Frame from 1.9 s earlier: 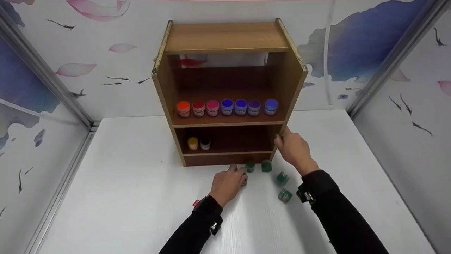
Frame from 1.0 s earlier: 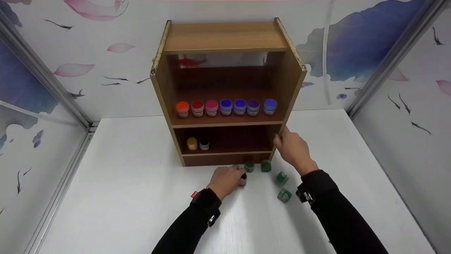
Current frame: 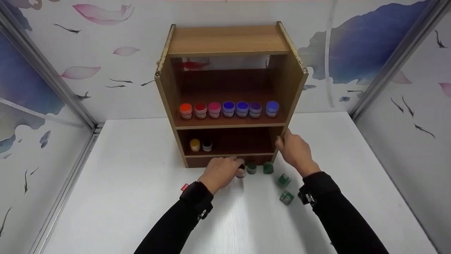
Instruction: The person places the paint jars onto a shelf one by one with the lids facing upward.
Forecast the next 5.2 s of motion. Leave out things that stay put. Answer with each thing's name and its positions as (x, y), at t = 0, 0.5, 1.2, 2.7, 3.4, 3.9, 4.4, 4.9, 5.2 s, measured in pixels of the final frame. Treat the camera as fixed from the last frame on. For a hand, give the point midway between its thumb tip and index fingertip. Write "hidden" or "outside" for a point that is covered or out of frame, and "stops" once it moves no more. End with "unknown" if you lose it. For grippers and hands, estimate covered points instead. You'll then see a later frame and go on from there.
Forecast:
black-lidded paint jar: (241, 171) (233, 156) (222, 144) stops
left hand: (247, 169) (239, 155) (228, 142) (224, 139) (235, 159) (246, 166) (255, 168) (258, 168) (259, 168)

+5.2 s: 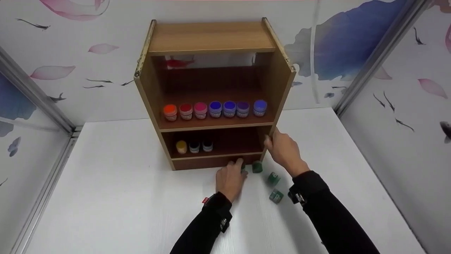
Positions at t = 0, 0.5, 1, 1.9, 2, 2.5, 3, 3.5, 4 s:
dark olive green paint jar: (243, 169) (243, 168) (241, 170) (242, 170) (242, 170) (239, 170) (237, 166) (227, 150) (221, 142)
left hand: (248, 167) (246, 167) (245, 169) (245, 171) (245, 171) (243, 172) (244, 167) (234, 150) (227, 142)

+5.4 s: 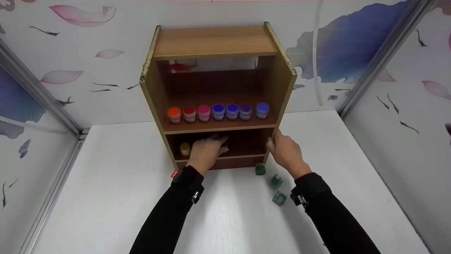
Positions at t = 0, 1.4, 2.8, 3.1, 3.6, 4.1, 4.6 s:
left hand: (232, 144) (168, 146) (174, 148) stops
right hand: (274, 139) (281, 158) (282, 193) (281, 193) (283, 200) (278, 199) (278, 199)

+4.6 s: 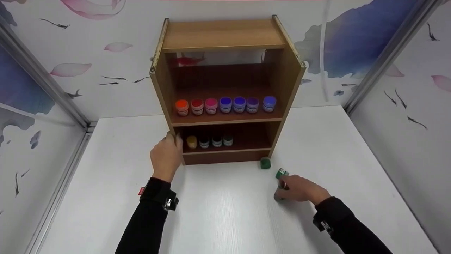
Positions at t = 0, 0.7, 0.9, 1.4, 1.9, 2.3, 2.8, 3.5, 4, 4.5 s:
green paint jar: (280, 190) (280, 193) (280, 193) (274, 188) (264, 172) (258, 158) (250, 143) (242, 139) stops
right hand: (283, 192) (280, 195) (281, 196) (276, 189) (266, 173) (260, 158) (253, 143) (246, 136) (244, 136) (241, 137)

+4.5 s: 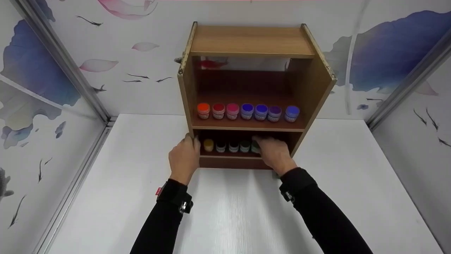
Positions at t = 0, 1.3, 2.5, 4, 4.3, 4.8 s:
right hand: (258, 145) (278, 152) (299, 188) (298, 185) (297, 186) (299, 181)

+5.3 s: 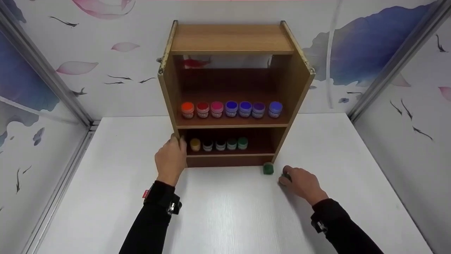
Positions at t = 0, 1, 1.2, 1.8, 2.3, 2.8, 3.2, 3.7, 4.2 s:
green paint jar: (285, 179) (285, 177) (283, 176) (279, 172) (268, 166) (258, 152) (256, 147) (254, 144) (253, 143)
right hand: (285, 178) (286, 177) (286, 176) (281, 172) (271, 164) (262, 150) (258, 145) (258, 143) (256, 141)

